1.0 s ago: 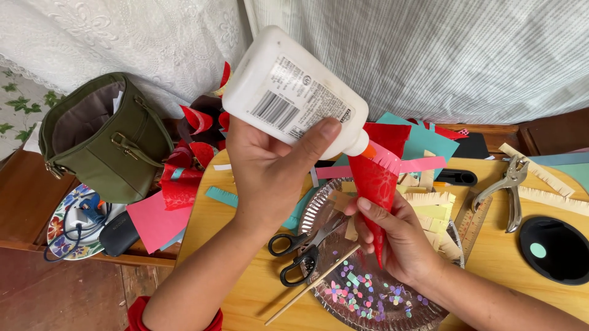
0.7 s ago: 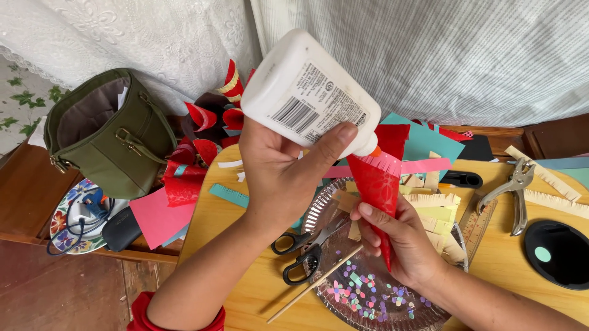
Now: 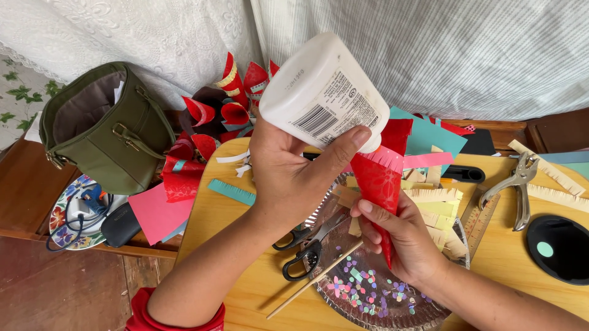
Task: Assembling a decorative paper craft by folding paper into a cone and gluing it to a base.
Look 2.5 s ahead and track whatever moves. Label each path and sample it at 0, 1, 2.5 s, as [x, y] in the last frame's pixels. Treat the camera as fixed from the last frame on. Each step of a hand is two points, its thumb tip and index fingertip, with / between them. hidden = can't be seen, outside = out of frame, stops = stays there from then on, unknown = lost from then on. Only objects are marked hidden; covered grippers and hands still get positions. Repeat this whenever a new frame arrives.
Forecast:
white glue bottle with orange tip: [324, 96] [304, 87] [285, 73]
left hand: [362, 137]/[328, 87] [346, 125]/[312, 82] [313, 95]/[277, 51]

